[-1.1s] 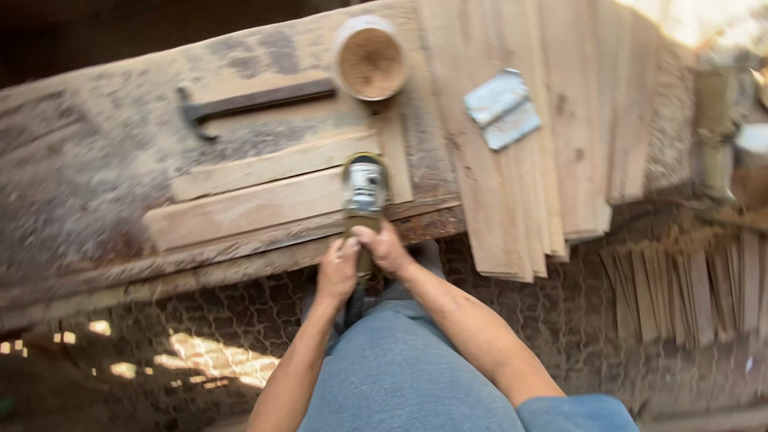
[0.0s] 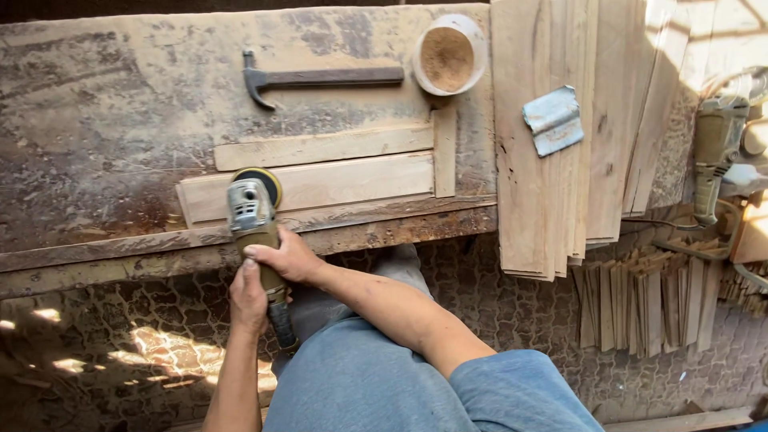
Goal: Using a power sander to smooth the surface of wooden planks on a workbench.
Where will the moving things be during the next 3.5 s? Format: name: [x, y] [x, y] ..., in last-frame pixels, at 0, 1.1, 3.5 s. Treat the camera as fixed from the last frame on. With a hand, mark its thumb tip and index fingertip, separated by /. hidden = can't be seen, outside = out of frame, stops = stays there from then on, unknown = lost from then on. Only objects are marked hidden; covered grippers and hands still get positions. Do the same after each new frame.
angle grinder sander with yellow disc: [254, 228] [350, 215] hidden
left hand: [257, 254]/[269, 251] [348, 241]/[339, 245] [229, 211]/[195, 212]
right hand: [241, 251]/[249, 240] [342, 235]/[344, 226] [467, 156]/[508, 133]

